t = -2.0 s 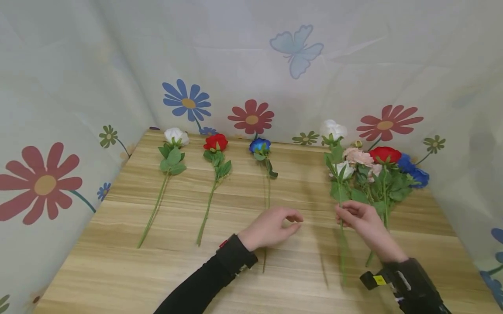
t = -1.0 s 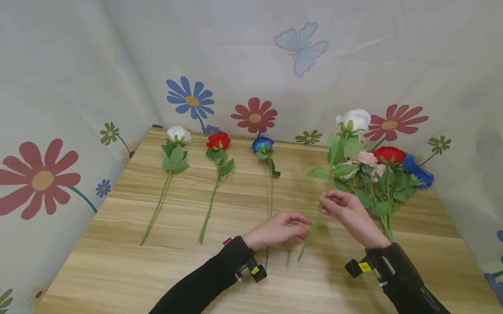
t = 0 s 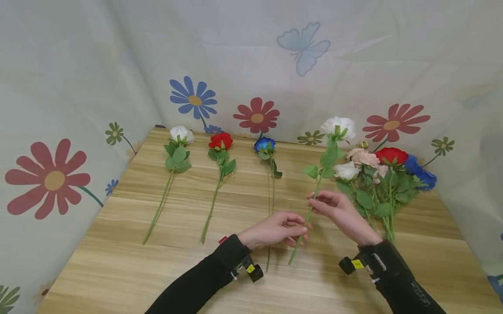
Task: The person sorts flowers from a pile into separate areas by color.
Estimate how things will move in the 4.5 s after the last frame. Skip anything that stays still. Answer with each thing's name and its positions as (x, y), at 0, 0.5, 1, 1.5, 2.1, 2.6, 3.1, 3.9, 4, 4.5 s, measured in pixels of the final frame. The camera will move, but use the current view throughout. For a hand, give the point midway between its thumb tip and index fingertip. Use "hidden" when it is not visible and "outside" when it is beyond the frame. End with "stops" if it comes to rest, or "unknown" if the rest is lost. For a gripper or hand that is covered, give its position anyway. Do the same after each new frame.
white rose: (321, 173) (300, 170) (253, 163) (207, 159) (170, 161) (177, 168) (176, 169) (169, 170) stops
left hand: (310, 226) (294, 221) (252, 211) (202, 203) (159, 198) (159, 201) (169, 201) (160, 199) stops
right hand: (311, 198) (312, 199) (313, 204) (313, 207) (312, 209) (307, 212) stops

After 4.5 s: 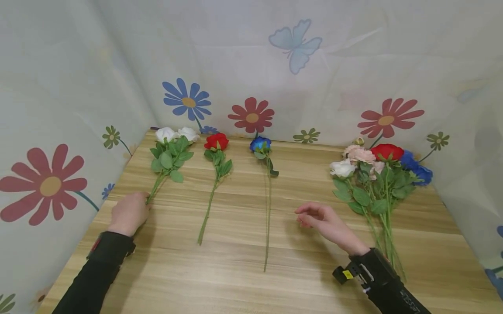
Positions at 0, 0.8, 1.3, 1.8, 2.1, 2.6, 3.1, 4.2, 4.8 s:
white rose: (362, 202) (362, 202) (362, 202) (362, 202) (362, 202) (362, 202) (360, 202) (353, 190) (339, 177)
left hand: (158, 200) (194, 181) (247, 183) (287, 196) (300, 206) (301, 209) unknown
right hand: (300, 212) (299, 207) (304, 205) (333, 206) (354, 210) (369, 225) (371, 228) (357, 212) (334, 198)

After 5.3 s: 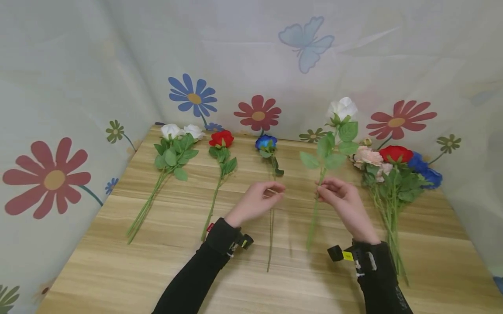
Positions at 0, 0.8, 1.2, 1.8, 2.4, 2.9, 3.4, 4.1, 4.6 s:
white rose: (325, 162) (317, 157) (312, 161) (295, 161) (253, 165) (184, 161) (163, 168) stops
left hand: (288, 191) (300, 201) (300, 203) (292, 198) (249, 200) (187, 193) (158, 195) (160, 201) (158, 201)
right hand: (319, 185) (306, 181) (301, 185) (305, 181) (283, 187) (257, 189) (254, 192) (256, 193) (259, 195)

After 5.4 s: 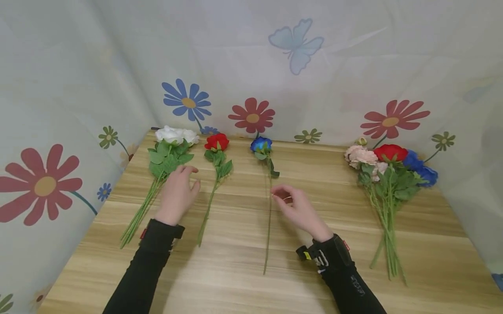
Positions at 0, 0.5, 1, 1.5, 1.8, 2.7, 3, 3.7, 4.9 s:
pink flower sprig: (372, 189) (372, 189) (372, 189) (370, 189) (366, 189) (336, 182) (325, 174) (314, 174) (306, 185)
left hand: (204, 176) (249, 185) (278, 201) (296, 210) (297, 212) (302, 206) (309, 214) (313, 233) (304, 236)
right hand: (276, 194) (296, 191) (338, 195) (371, 205) (371, 209) (337, 192) (326, 186) (316, 179) (309, 194)

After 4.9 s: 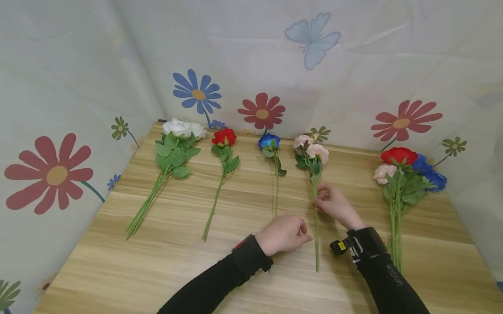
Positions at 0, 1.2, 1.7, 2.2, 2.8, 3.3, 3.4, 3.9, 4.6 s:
left hand: (310, 236) (304, 212) (312, 204) (339, 215) (348, 225) (348, 227) (349, 227) (347, 227) (343, 224)
right hand: (317, 194) (331, 191) (348, 193) (388, 206) (397, 219) (395, 225) (396, 225) (402, 227) (403, 224)

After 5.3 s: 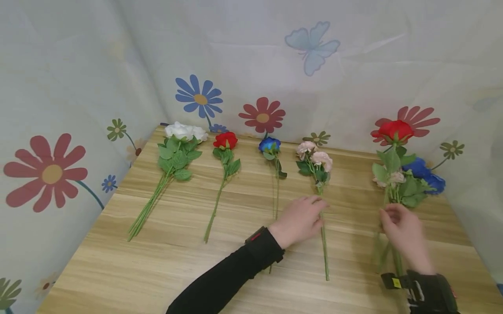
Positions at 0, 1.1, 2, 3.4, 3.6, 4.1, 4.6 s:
red rose: (388, 180) (324, 157) (316, 160) (278, 166) (267, 168) (232, 169) (223, 176)
left hand: (327, 210) (291, 183) (301, 210) (273, 216) (258, 217) (221, 212) (204, 213)
right hand: (380, 209) (318, 185) (307, 187) (305, 192) (305, 193) (307, 197) (306, 199)

